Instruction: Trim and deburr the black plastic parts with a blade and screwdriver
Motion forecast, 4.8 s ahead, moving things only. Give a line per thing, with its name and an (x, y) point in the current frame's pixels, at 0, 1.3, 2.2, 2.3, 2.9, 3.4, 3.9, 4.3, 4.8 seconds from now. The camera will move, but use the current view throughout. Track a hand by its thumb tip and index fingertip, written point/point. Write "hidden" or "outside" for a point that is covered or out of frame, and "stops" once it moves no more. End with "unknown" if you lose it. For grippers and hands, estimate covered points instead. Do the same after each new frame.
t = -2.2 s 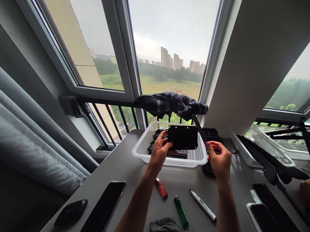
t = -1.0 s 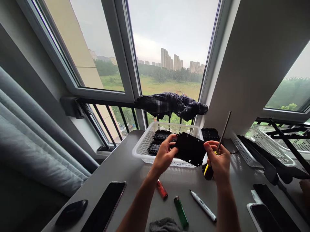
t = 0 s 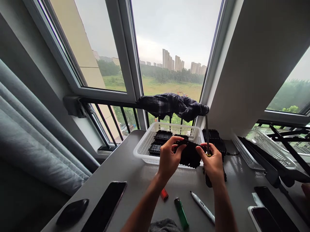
black plastic plate part: (189, 153) (185, 152) (180, 148) stops
flat file with black and yellow handle: (208, 147) (214, 148) (190, 147) (190, 147) (188, 149) (190, 146) (195, 145) (189, 147) (186, 150)
left hand: (185, 144)/(184, 140) (186, 144)/(183, 141) (180, 141)/(175, 139) (180, 141)/(175, 139) (179, 141)/(174, 138) (178, 140)/(172, 137) (178, 140)/(172, 134) stops
right hand: (198, 146)/(201, 147) (205, 145)/(203, 146) (188, 151)/(191, 164) (189, 150)/(192, 163) (188, 151)/(190, 163) (190, 150)/(190, 157) (194, 148)/(194, 157) (190, 150)/(191, 159) (186, 152)/(187, 162)

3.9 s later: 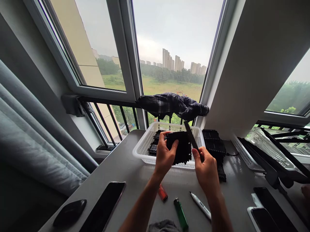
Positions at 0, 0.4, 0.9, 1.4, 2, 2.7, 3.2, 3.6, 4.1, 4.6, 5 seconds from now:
black plastic plate part: (179, 147) (180, 148) (180, 148) (181, 147) (192, 163) (182, 146) (187, 154) (183, 144) (185, 147) stops
flat file with black and yellow handle: (195, 146) (190, 148) (187, 150) (191, 147) (210, 148) (201, 150) (210, 147) (206, 144) (199, 148) (204, 145) (206, 143)
left hand: (178, 140)/(172, 134) (179, 141)/(174, 135) (179, 141)/(174, 134) (180, 142)/(175, 135) (191, 156)/(195, 153) (176, 139)/(165, 142) (185, 148)/(181, 142) (178, 141)/(172, 137) (181, 143)/(176, 139) stops
right hand: (194, 149)/(195, 158) (191, 150)/(191, 159) (186, 152)/(187, 162) (189, 151)/(189, 161) (200, 146)/(203, 149) (193, 152)/(192, 150) (204, 146)/(202, 145) (209, 147)/(206, 157) (202, 149)/(205, 155) (205, 148)/(207, 153) (208, 146)/(210, 152)

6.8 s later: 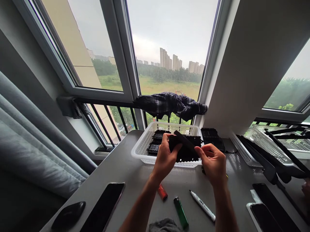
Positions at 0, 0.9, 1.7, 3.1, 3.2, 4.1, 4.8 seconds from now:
flat file with black and yellow handle: (194, 148) (197, 145) (209, 147) (204, 144) (200, 144) (194, 145) (193, 145)
right hand: (196, 148)/(200, 154) (201, 146)/(204, 153) (201, 146)/(199, 148) (199, 145)/(196, 148) (200, 145)/(195, 152) (195, 147)/(194, 157) (195, 147)/(194, 157)

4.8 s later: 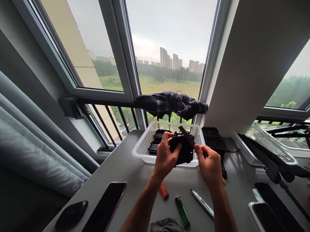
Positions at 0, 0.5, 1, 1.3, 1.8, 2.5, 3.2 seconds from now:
black plastic plate part: (183, 148) (182, 149) (184, 149) (190, 155) (187, 152) (188, 147) (191, 143)
flat file with black and yellow handle: (194, 144) (197, 144) (204, 141) (206, 146) (205, 144) (209, 154) (215, 147)
left hand: (181, 144)/(176, 139) (181, 144)/(177, 139) (183, 146)/(179, 139) (189, 154)/(190, 147) (187, 150)/(185, 146) (182, 143)/(181, 144) (187, 143)/(185, 138)
right hand: (196, 146)/(195, 157) (198, 145)/(198, 157) (203, 144)/(202, 152) (196, 148)/(201, 149) (201, 146)/(200, 151) (200, 147)/(200, 140) (205, 142)/(206, 144)

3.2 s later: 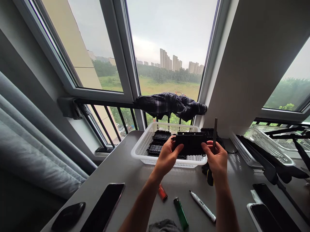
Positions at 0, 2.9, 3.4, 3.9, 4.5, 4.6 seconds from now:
black plastic plate part: (190, 144) (183, 136) (185, 138) (179, 139) stops
flat file with black and yellow handle: (214, 148) (193, 149) (192, 148) (197, 148) stops
left hand: (186, 144)/(184, 139) (171, 134)/(172, 130) (173, 135)/(173, 130) (171, 135)/(168, 130) stops
right hand: (204, 143)/(205, 145) (194, 151)/(204, 164) (195, 150)/(206, 164) (200, 150)/(209, 163) stops

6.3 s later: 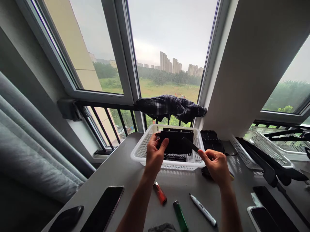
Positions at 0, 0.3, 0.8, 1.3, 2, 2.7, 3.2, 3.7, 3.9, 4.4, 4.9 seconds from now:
black plastic plate part: (177, 141) (186, 149) (186, 143) (185, 153) (177, 151) (176, 153) (174, 151) stops
flat file with black and yellow handle: (197, 150) (206, 150) (201, 155) (199, 152) (196, 156) (192, 158) (192, 155) (194, 157) stops
left hand: (170, 137)/(167, 132) (182, 145)/(177, 142) (189, 153)/(185, 150) (186, 151)/(184, 139) (182, 151)/(171, 132) (177, 152)/(172, 136) (176, 151)/(170, 136) (175, 150)/(169, 136) (176, 150)/(170, 136) (177, 151)/(171, 138) (176, 150)/(169, 137)
right hand: (199, 151)/(206, 164) (193, 153)/(203, 159) (191, 151)/(187, 150) (192, 150)/(188, 153) (189, 160)/(186, 151) (193, 159)/(198, 167) (194, 156)/(198, 161) (197, 158)/(204, 166) (198, 157)/(207, 165) (196, 157)/(203, 165) (197, 159)/(205, 166)

